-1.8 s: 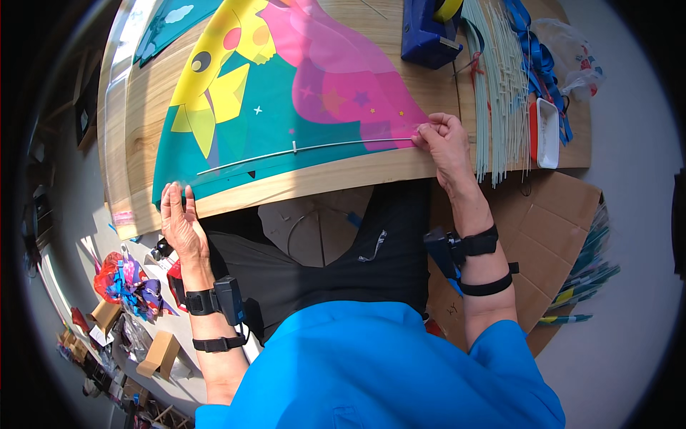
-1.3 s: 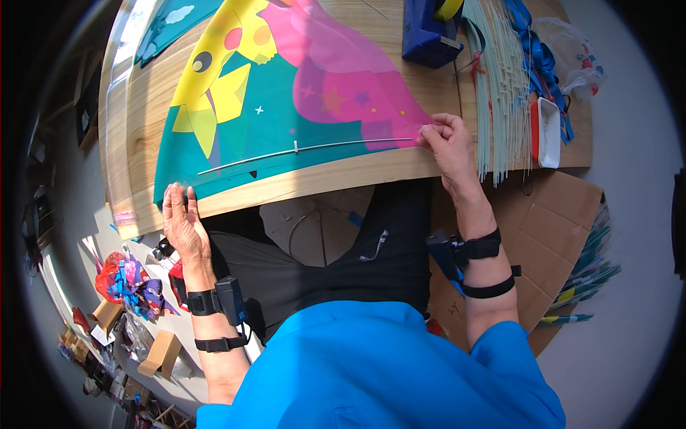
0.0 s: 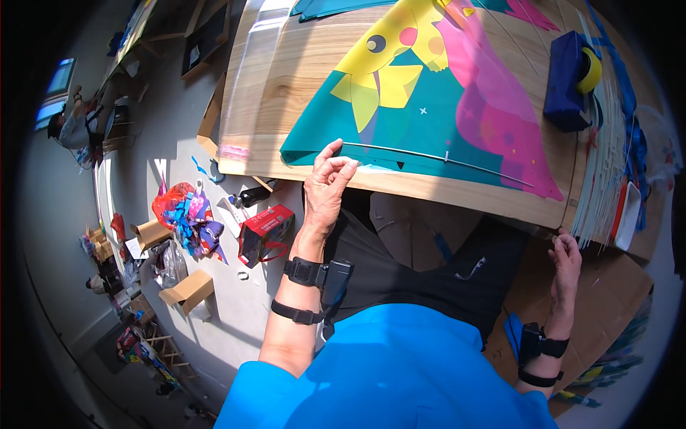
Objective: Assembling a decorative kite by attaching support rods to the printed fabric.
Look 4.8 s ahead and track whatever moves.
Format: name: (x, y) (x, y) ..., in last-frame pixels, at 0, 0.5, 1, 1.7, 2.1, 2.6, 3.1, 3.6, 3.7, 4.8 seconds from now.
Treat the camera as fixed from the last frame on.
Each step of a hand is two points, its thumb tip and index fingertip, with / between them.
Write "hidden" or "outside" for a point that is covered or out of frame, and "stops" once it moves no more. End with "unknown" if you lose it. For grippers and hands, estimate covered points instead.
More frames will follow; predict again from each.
long clear tape strip: (456, 188) (458, 186) (455, 186) (442, 167) (445, 170) (424, 246) (431, 258) (435, 182) (438, 167) (437, 160)
left hand: (353, 165)/(355, 162) (354, 165)/(356, 162) (321, 157)/(324, 151) (310, 148)/(309, 144) (312, 152)/(311, 148) (320, 231)/(319, 228) (330, 230)/(329, 229) (285, 178)/(288, 177) (293, 153)/(297, 155) (314, 141)/(315, 143)
right hand: (558, 239)/(556, 235) (558, 239)/(556, 236) (552, 223)/(551, 220) (546, 192)/(546, 193) (554, 196)/(554, 197) (530, 259)/(533, 255) (539, 280)/(542, 275) (547, 204)/(558, 199) (546, 191)/(558, 187) (533, 182)/(546, 180)

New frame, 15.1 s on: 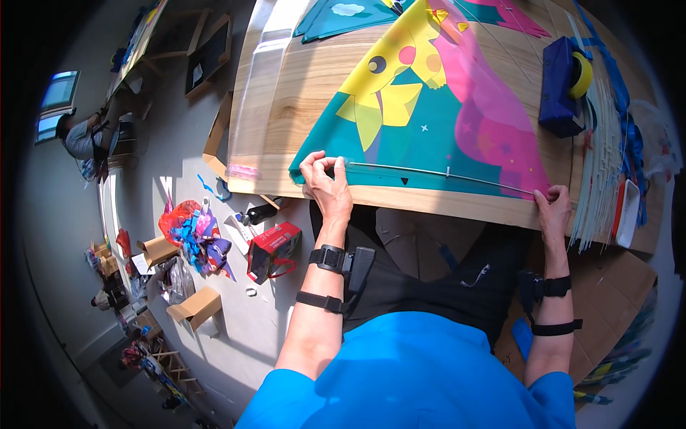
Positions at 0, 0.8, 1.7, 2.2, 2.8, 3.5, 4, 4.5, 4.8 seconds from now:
short clear tape piece: hidden hidden hidden hidden hidden hidden hidden (567, 112) (558, 123)
left hand: (341, 159)/(336, 164) (342, 160)/(336, 163) (335, 160)/(313, 156) (404, 194)/(381, 151) (380, 190)/(345, 150) (373, 197)/(341, 158) (452, 245)/(475, 213) (445, 250)/(475, 215) (444, 247)/(475, 213)
right hand: (538, 191)/(549, 191) (538, 191)/(550, 191) (535, 191)/(547, 189) (412, 194)/(427, 157) (461, 203)/(499, 167) (528, 206)/(556, 187) (564, 106)/(568, 118) (572, 117)/(573, 127) (559, 129)/(557, 133)

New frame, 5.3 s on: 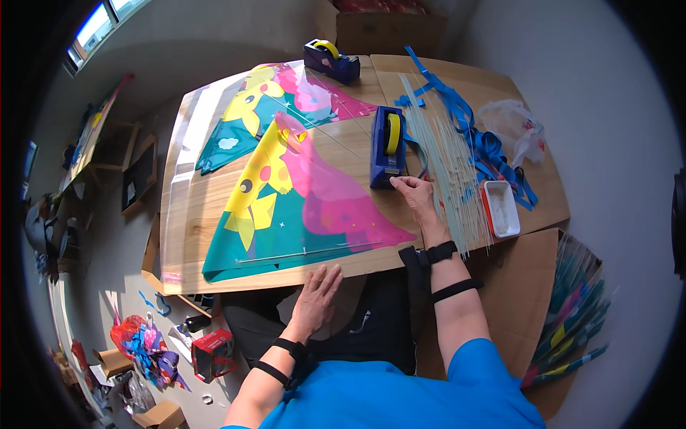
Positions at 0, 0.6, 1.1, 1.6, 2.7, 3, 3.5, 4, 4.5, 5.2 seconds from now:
short clear tape piece: (392, 177) (390, 195) (318, 247) (316, 249) (317, 250) (319, 245) hidden hidden hidden hidden
short clear tape piece: hidden hidden hidden hidden hidden hidden hidden hidden (392, 163) (353, 209)
left hand: (331, 311)/(341, 274) (334, 306)/(340, 274) (314, 287)/(304, 262) (318, 283)/(309, 262) (323, 279)/(314, 255) (324, 279)/(314, 254) (322, 281)/(314, 255) (320, 285)/(312, 257) (319, 288)/(310, 258) (310, 281)/(303, 255)
right hand: (393, 178)/(395, 181) (389, 196)/(389, 200) (320, 245)/(321, 246) (319, 248)/(320, 248) (321, 248)/(324, 247) (321, 239)/(331, 227) (315, 233)/(331, 226) (405, 165)/(406, 170) (393, 167)/(393, 170) (365, 212)/(355, 211)

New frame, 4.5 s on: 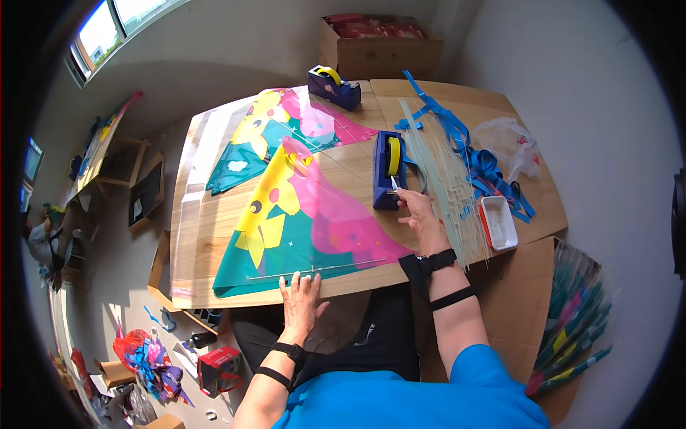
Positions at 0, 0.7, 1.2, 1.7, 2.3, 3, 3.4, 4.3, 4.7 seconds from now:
short clear tape piece: (394, 184) (359, 228) (315, 263) (313, 267) (313, 267) (315, 264) hidden hidden hidden
left hand: (327, 304)/(318, 276) (318, 297)/(312, 272) (298, 297)/(303, 276) (301, 294)/(307, 273) (302, 295)/(309, 273) (303, 294)/(309, 273) (303, 295)/(309, 275) (295, 305)/(282, 278) (309, 276)/(307, 251)
right hand: (395, 188)/(396, 191) (370, 231)/(361, 230) (324, 268)/(316, 265) (323, 273)/(314, 269) (323, 273)/(314, 269) (318, 256)/(323, 247) (314, 259)/(322, 251) (379, 250)/(391, 238) (375, 236)/(375, 234)

